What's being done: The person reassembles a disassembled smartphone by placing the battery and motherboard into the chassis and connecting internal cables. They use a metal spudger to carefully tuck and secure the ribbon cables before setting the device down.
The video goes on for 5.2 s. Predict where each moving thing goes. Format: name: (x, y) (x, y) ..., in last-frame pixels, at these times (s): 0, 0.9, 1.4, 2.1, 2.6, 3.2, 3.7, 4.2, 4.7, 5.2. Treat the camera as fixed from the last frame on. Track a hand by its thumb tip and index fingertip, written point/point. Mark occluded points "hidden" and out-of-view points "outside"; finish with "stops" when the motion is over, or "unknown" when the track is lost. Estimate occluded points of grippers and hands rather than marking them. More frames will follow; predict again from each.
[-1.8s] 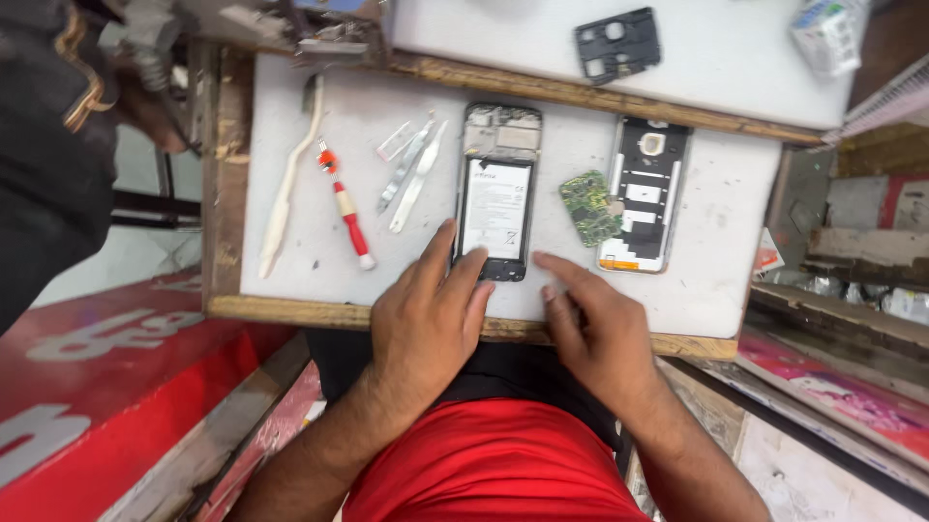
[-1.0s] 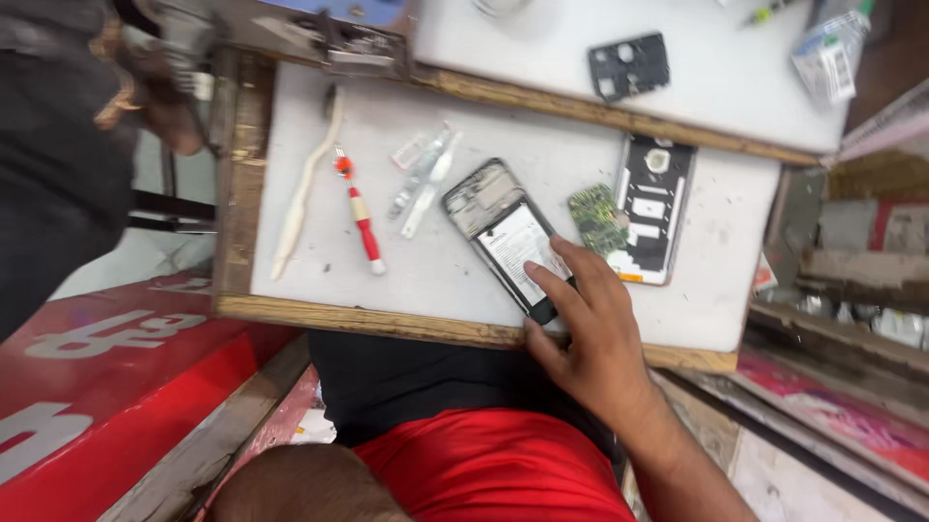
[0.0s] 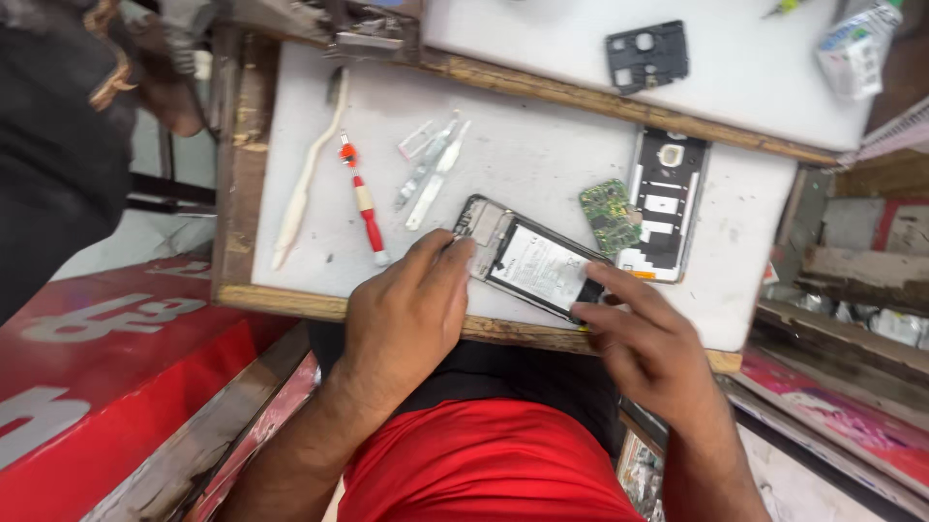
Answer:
phone chassis frame: (528, 260) (573, 278) (573, 278) (542, 271) (542, 292) (610, 223) (603, 238) stops
white phone battery: (544, 267) (622, 284) (622, 284) (572, 284) (559, 316) (586, 254) (590, 265) (588, 263) (599, 267) (596, 269)
green motherboard: (610, 216) (613, 199) (549, 176) (537, 182) stops
flat metal spudger: (437, 177) (437, 177) (437, 177) (437, 177) (437, 177) (437, 177) (471, 172) (508, 235) (544, 249) hidden
left hand: (461, 275)/(462, 244) (620, 229)/(612, 149) (531, 208)/(517, 142) (475, 294)/(457, 254) (472, 284)/(459, 254) (432, 198)/(418, 179) (467, 199)/(458, 194) (539, 238)/(536, 220) (551, 253)/(552, 233) (542, 269)/(550, 253)
right hand: (607, 332)/(580, 308) (709, 316)/(691, 310) (702, 312)/(680, 307) (584, 318)/(598, 274) (553, 301)/(566, 223) (634, 250)/(644, 195) (626, 257)/(633, 217) (621, 262)/(628, 225) (616, 264)/(631, 226) (617, 270)/(632, 228)

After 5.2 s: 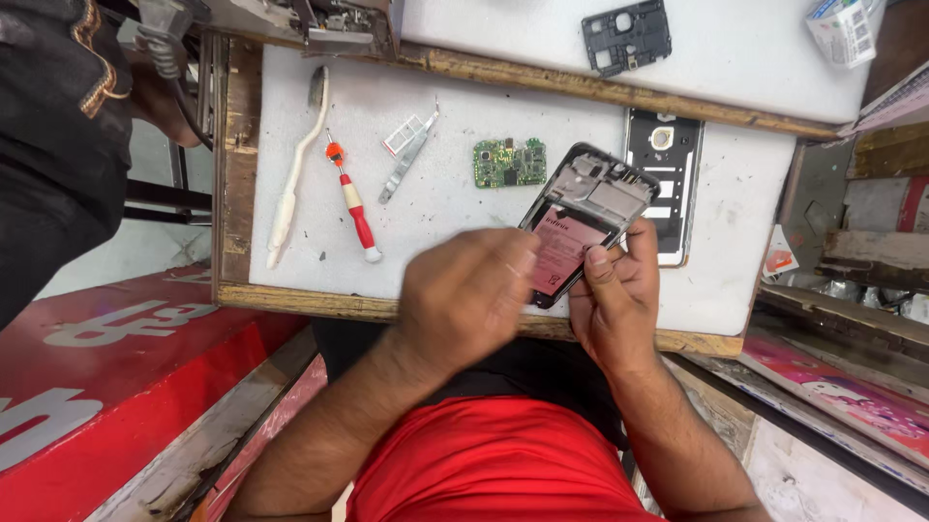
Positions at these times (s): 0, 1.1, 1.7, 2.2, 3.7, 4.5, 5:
phone chassis frame: (584, 223) (613, 223) (623, 251) (637, 265) (533, 208) (539, 221) (539, 221)
white phone battery: (563, 248) hidden hidden hidden (598, 271) (735, 224) (724, 230)
flat metal spudger: hidden (509, 288) (551, 366) (585, 377) hidden (402, 179) (325, 171)
left hand: (513, 252)/(521, 236) (549, 282)/(561, 265) (578, 325)/(589, 299) (607, 342)/(619, 320) (475, 258)/(479, 242) (414, 227)/(407, 174) (504, 272)/(474, 210)
right hand: (595, 251)/(609, 209) (598, 260)/(651, 159) (620, 267)/(696, 189) (640, 291)/(705, 202) (609, 261)/(663, 177) (723, 220)/(782, 169) (605, 281)/(617, 239)

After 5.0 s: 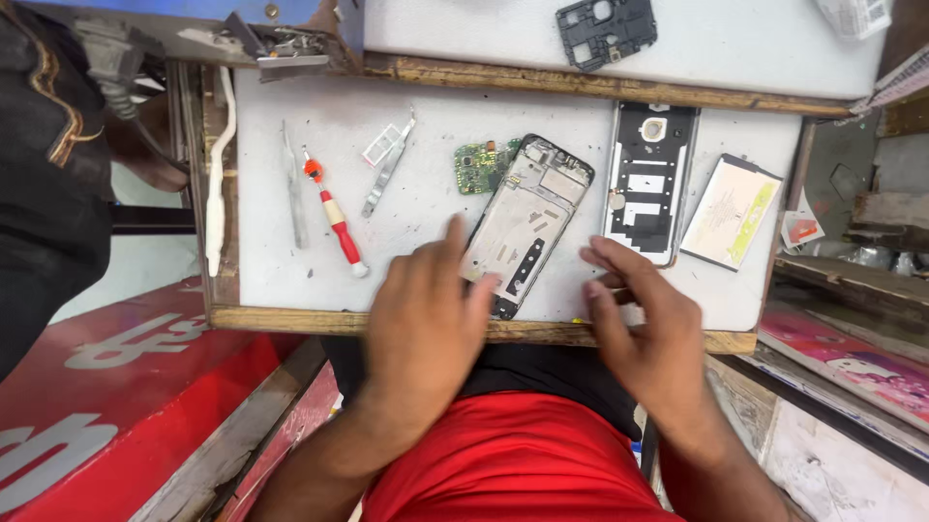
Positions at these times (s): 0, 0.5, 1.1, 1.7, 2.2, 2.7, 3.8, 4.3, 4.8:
phone chassis frame: (525, 223) (565, 243) (560, 252) (571, 265) (580, 251) (572, 244) (545, 159) (556, 125) (571, 114)
left hand: (490, 281)/(453, 220) (509, 295)/(503, 260) (520, 303)/(529, 268) (575, 450)/(531, 286) (677, 412)/(605, 284) (651, 379)/(596, 272) (487, 186)/(489, 149) (508, 129)/(497, 99) (529, 132)/(488, 108)
right hand: (596, 285)/(606, 240) (644, 244)/(622, 208) (640, 207)/(567, 204) (587, 202)/(592, 147) (561, 212)/(545, 193) (570, 205)/(560, 183) outside outside outside/(477, 4)

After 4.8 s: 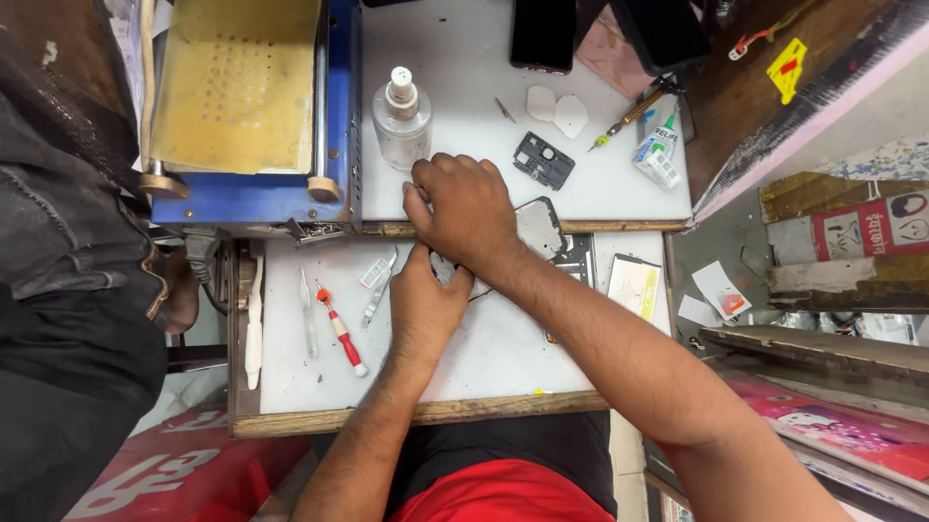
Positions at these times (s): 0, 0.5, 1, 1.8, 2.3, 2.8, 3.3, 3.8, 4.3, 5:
phone chassis frame: (501, 248) (501, 249) (467, 269) (531, 323) (538, 318) (537, 316) (528, 300) (552, 300) (531, 308) (493, 276)
left hand: (473, 264)/(442, 250) (474, 266)/(441, 246) (455, 326)/(434, 292) (559, 421)/(532, 373) (584, 421)/(555, 366) (583, 414)/(552, 362) (492, 381)/(497, 344) (579, 386)/(556, 333) (514, 391)/(543, 354) (476, 284)/(464, 245)
right hand: (411, 190)/(424, 192) (416, 192)/(431, 199) (536, 224)/(544, 181) (539, 302)/(523, 210) (525, 277)/(520, 211) (525, 276)/(519, 211) (564, 255)/(557, 195) (542, 252)/(523, 226) (595, 240)/(521, 213) (441, 228)/(444, 222)

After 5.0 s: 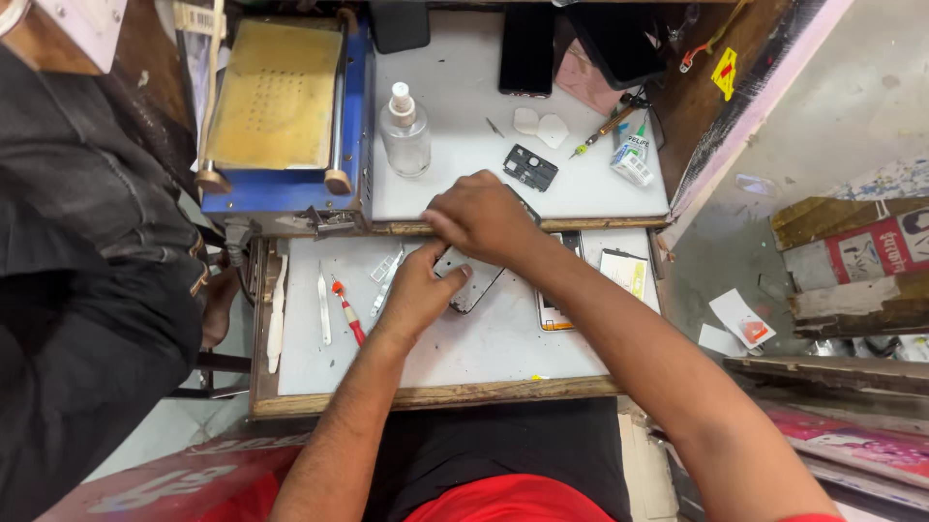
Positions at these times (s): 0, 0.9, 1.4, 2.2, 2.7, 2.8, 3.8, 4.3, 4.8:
phone chassis frame: (482, 261) (483, 261) (500, 268) (529, 271) (524, 269) (522, 270) (476, 252) stops
left hand: (469, 270)/(459, 239) (479, 272)/(462, 248) (471, 291)/(492, 265) (561, 343)/(522, 291) (556, 334)/(519, 286) (556, 333)/(518, 285) (469, 274)/(464, 259) (480, 284)/(460, 260) (480, 285)/(457, 260)
right hand: (435, 216)/(438, 213) (441, 198)/(449, 210) (521, 215)/(505, 198) (501, 231)/(497, 222) (499, 226)/(492, 222) (496, 226)/(489, 220) (436, 161)/(444, 178) (437, 168)/(447, 191) (443, 169)/(454, 195)

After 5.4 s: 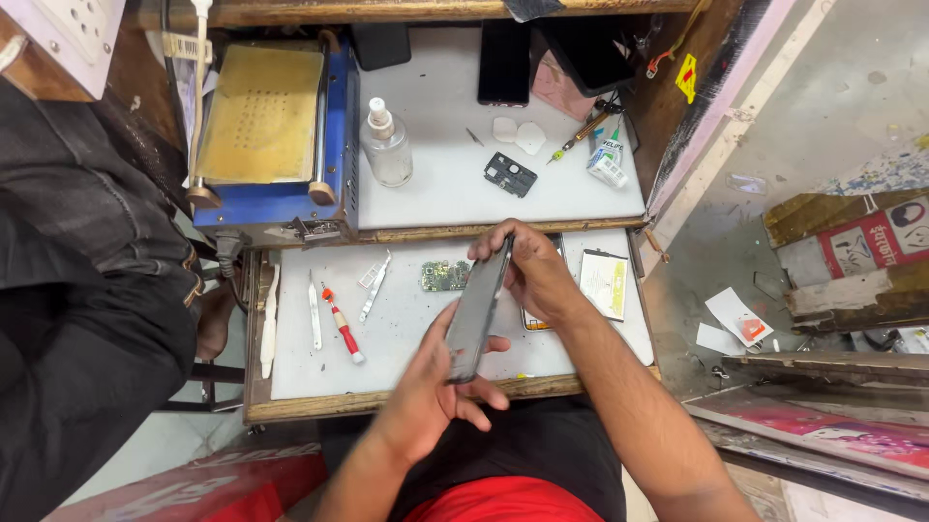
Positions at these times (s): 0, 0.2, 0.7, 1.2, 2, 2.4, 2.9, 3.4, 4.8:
phone chassis frame: (478, 307) (490, 316) (513, 330) (512, 326) (453, 329) (456, 329) (501, 323) (509, 319) (469, 273)
left hand: (447, 353)/(464, 308) (505, 390)/(488, 338) (552, 407)/(503, 342) (544, 393)/(503, 334) (435, 343)/(446, 318) (440, 335)/(447, 310) (541, 373)/(493, 311) (551, 357)/(499, 306) (415, 336)/(406, 280)
right hand: (526, 237)/(494, 247) (517, 237)/(493, 256) (508, 245)/(486, 277) (510, 244)/(491, 276) (516, 260)/(496, 300) (514, 256)/(497, 294) (517, 242)/(482, 273) (502, 244)/(480, 276) (510, 240)/(490, 236)

